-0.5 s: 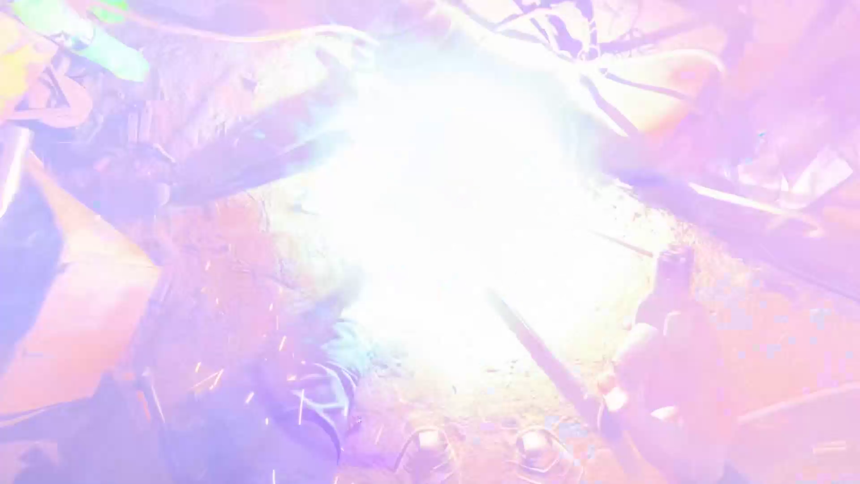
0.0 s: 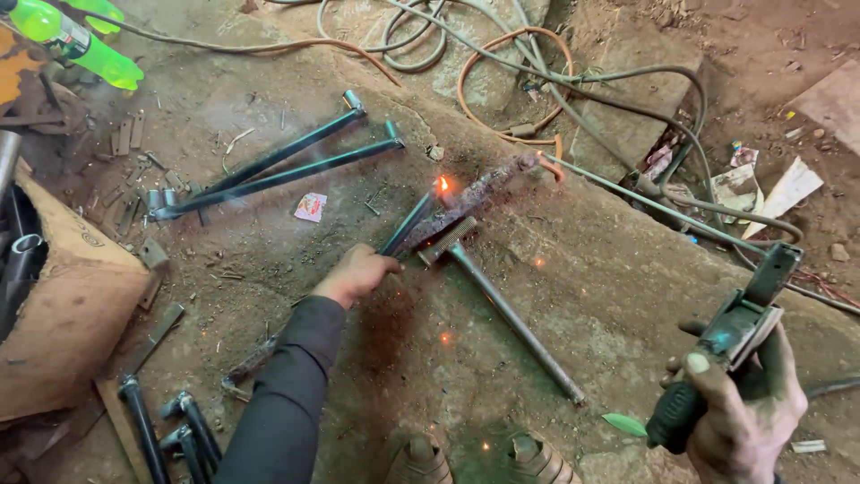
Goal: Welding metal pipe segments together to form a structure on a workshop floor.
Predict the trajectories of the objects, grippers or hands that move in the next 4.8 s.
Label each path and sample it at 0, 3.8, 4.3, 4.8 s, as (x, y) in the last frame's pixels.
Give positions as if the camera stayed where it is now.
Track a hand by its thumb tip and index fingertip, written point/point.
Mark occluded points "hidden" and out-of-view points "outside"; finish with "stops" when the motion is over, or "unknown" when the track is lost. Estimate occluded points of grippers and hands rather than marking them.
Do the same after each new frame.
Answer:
welding electrode holder with rod: (726, 343) hidden (724, 339) (716, 362)
long dark metal pipe: (279, 177) (282, 151) (277, 56) (309, 64)
dark metal pipe with welded end sleeve: (396, 239) hidden (56, 470) (56, 470)
left hand: (400, 261)/(380, 269) (314, 123)/(308, 136) (312, 36)/(315, 65) (338, 46)/(348, 80)

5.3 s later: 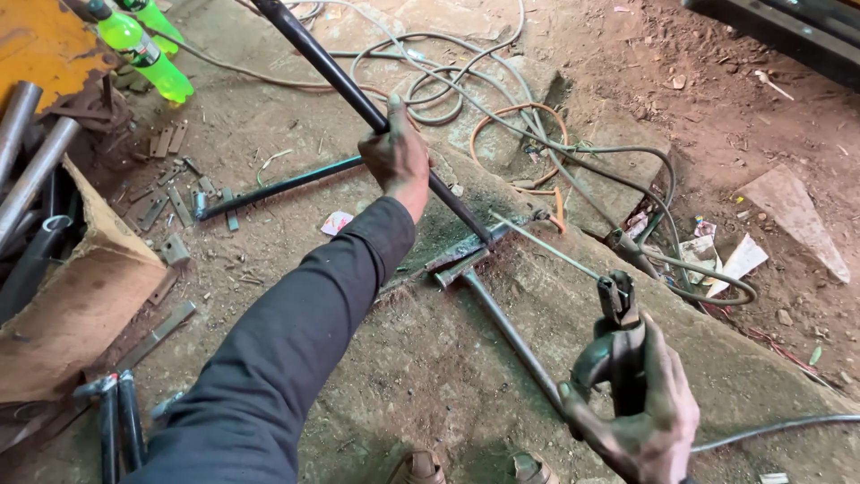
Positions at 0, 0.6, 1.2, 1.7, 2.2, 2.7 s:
welding electrode holder with rod: (621, 350) (649, 354) (603, 336) (606, 321) (632, 321) (614, 328)
long dark metal pipe: (370, 114) (372, 101) (388, 109) (395, 123) (381, 124) (379, 126)
left hand: (392, 92)/(402, 146) (393, 82)/(398, 122) (415, 105)/(423, 108) (416, 105)/(411, 141) (416, 112)/(421, 150) (413, 111)/(420, 147)
right hand: (575, 383)/(650, 321) (593, 390)/(679, 326) (552, 376)/(601, 330) (562, 372)/(629, 290) (584, 360)/(663, 290) (573, 370)/(643, 294)

